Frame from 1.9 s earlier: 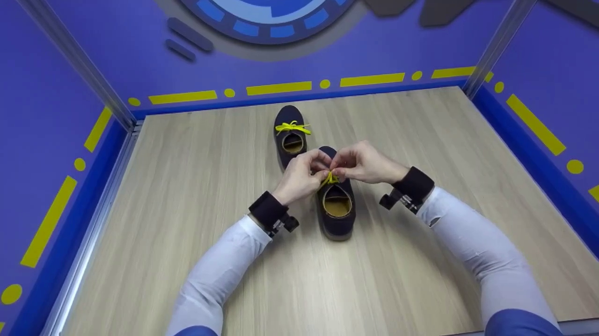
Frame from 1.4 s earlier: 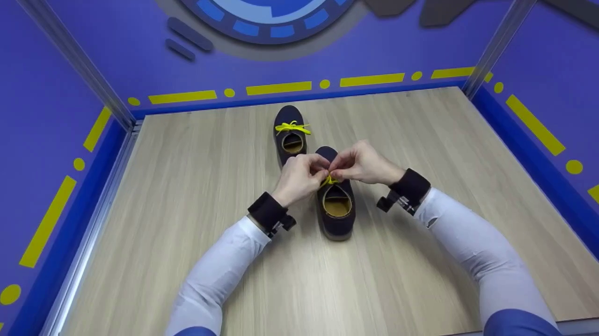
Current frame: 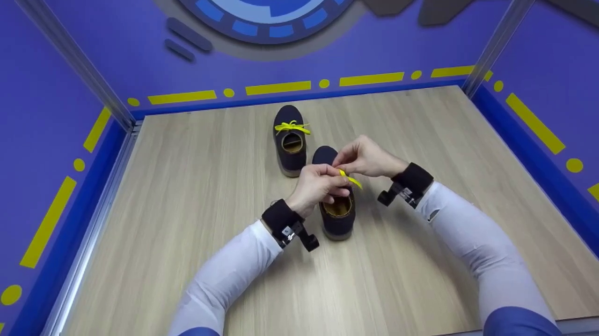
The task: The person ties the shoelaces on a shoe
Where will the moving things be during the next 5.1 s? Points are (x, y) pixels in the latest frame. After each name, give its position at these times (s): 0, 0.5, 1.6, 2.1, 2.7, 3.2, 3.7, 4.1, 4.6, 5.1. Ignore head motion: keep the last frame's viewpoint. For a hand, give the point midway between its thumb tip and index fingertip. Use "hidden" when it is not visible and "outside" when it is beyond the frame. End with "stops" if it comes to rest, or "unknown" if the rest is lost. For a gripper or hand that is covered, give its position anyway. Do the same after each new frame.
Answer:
yellow shoelace: (345, 176) (335, 177) (336, 177) (334, 173) (334, 170) (332, 171) (332, 171) (332, 172) stops
left hand: (349, 183) (336, 170) (338, 178) (337, 176) (336, 174) (336, 175) (338, 177) stops

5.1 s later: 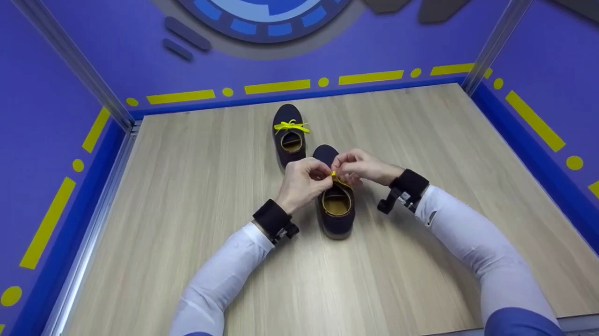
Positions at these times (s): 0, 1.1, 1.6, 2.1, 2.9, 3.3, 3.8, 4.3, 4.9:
right hand: (340, 179) (338, 171) (338, 175) (341, 175) (343, 178) (342, 182) (352, 180) (355, 179) (351, 173)

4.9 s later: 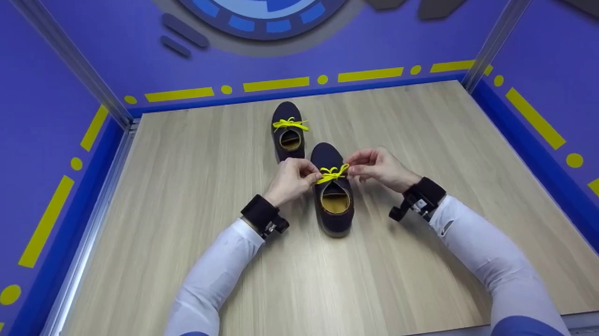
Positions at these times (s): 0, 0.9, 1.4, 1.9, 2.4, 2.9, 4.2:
dark navy shoe: (333, 190) (333, 190) (333, 190) (333, 190) (333, 190) (333, 190) (337, 149)
yellow shoelace: (333, 175) (335, 176) (333, 176) (333, 175) (332, 177) (333, 176) (336, 135)
left hand: (324, 180) (331, 178) (331, 178) (325, 179) (317, 185) (329, 193) (331, 150)
right hand: (350, 171) (355, 176) (347, 178) (351, 175) (356, 181) (350, 187) (349, 146)

